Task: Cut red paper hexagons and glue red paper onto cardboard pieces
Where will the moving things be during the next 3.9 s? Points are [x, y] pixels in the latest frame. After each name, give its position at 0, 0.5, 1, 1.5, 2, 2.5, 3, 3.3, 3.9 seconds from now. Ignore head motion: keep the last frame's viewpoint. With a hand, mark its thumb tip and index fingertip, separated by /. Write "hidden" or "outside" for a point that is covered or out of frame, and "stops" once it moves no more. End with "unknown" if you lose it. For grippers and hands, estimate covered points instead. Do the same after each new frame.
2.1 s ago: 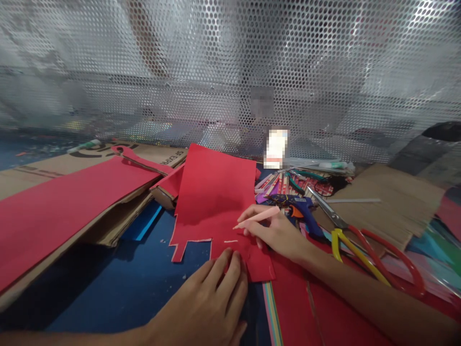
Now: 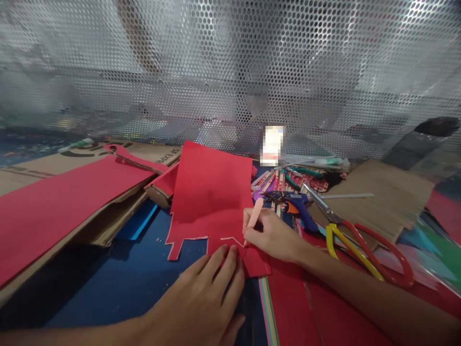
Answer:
pink pen: [254, 220] [253, 221] [253, 221] [254, 221] [255, 220] [257, 225] [257, 227] [257, 227] [258, 230]
red paper hexagon: [233, 246] [233, 246] [234, 247] [236, 247] [239, 252] [238, 255] [239, 256] stops
left hand: [244, 310]/[245, 268] [243, 295]/[247, 263] [242, 294]/[247, 266] [236, 275]/[242, 265] [221, 267]/[238, 265] [218, 262]/[243, 264] stops
right hand: [245, 233]/[248, 235] [246, 234]/[251, 236] [247, 235]/[252, 236] [247, 235]/[251, 238] [250, 234]/[253, 236] [251, 237]/[257, 242] [252, 238]/[257, 243] [252, 240]/[257, 245] [252, 245]/[256, 249]

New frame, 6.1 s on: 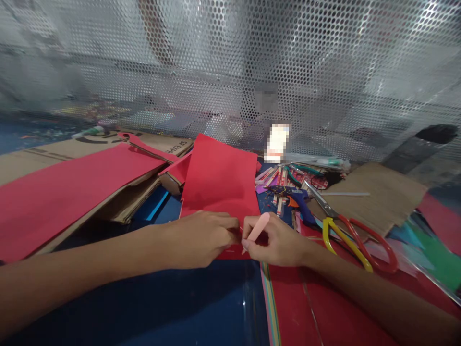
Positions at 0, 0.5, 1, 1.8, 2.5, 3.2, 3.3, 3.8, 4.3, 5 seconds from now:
pink pen: [256, 232] [257, 230] [253, 235] [249, 236] [250, 237] [259, 232] [260, 232] [264, 207] [248, 222] [247, 222]
right hand: [248, 245]/[250, 247] [247, 243]/[250, 244] [242, 245]/[243, 245] [238, 249]/[238, 245] [243, 248]/[240, 246] [251, 242]/[255, 242] [251, 242]/[255, 241] [251, 207]/[245, 213] [236, 224]/[234, 230] [238, 225]/[234, 228]

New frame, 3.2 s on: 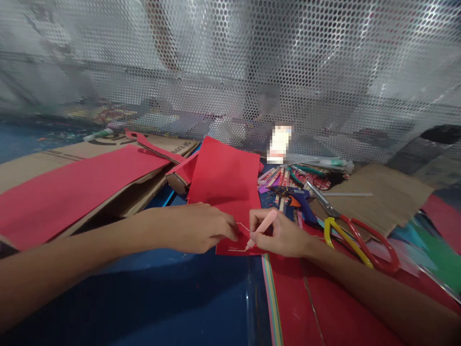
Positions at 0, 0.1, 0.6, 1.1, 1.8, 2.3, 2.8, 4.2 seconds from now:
pink pen: [261, 230] [262, 229] [266, 206] [251, 219] [250, 220] [247, 223] [243, 228] [270, 207]
right hand: [253, 239]/[257, 239] [254, 239]/[257, 238] [254, 205]/[248, 211] [239, 221]/[237, 227] [241, 222]/[237, 226] [237, 228]/[235, 228] [234, 233]/[229, 232] [266, 200]/[266, 210]

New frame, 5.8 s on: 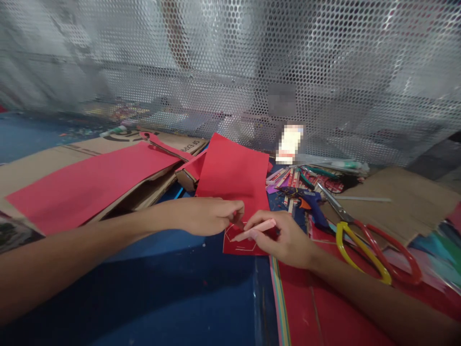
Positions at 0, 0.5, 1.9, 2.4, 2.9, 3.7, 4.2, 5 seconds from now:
pink pen: [254, 232] [256, 233] [286, 226] [264, 209] [268, 197] [262, 200] [274, 188] [318, 166]
notched red paper sheet: [234, 193] [234, 193] [234, 193] [234, 193] [234, 193] [234, 192] [240, 182] [256, 173]
red paper hexagon: [242, 237] [242, 236] [249, 238] [249, 238] [248, 231] [216, 248] [204, 287] [204, 287]
left hand: [228, 222]/[234, 226] [228, 221]/[234, 225] [242, 243]/[241, 228] [242, 245]/[245, 228] [243, 242]/[245, 222] [212, 252]/[208, 246] [225, 256]/[204, 260] [241, 179]/[250, 169]
right hand: [254, 234]/[247, 236] [255, 236]/[250, 239] [291, 229]/[290, 233] [271, 229]/[253, 213] [268, 220]/[268, 208] [273, 221]/[264, 213] [282, 202]/[278, 202] [309, 186]/[325, 185]

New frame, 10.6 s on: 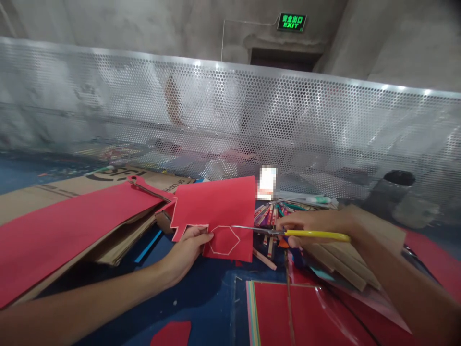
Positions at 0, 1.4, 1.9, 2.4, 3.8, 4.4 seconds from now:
scissors with red and yellow handles: [287, 234] hidden [281, 236] [279, 236] [269, 240] [265, 243]
left hand: [218, 235]/[209, 231] [223, 237]/[210, 247] [224, 237]/[207, 247] [223, 236]/[209, 248] [225, 239]/[223, 246] unknown

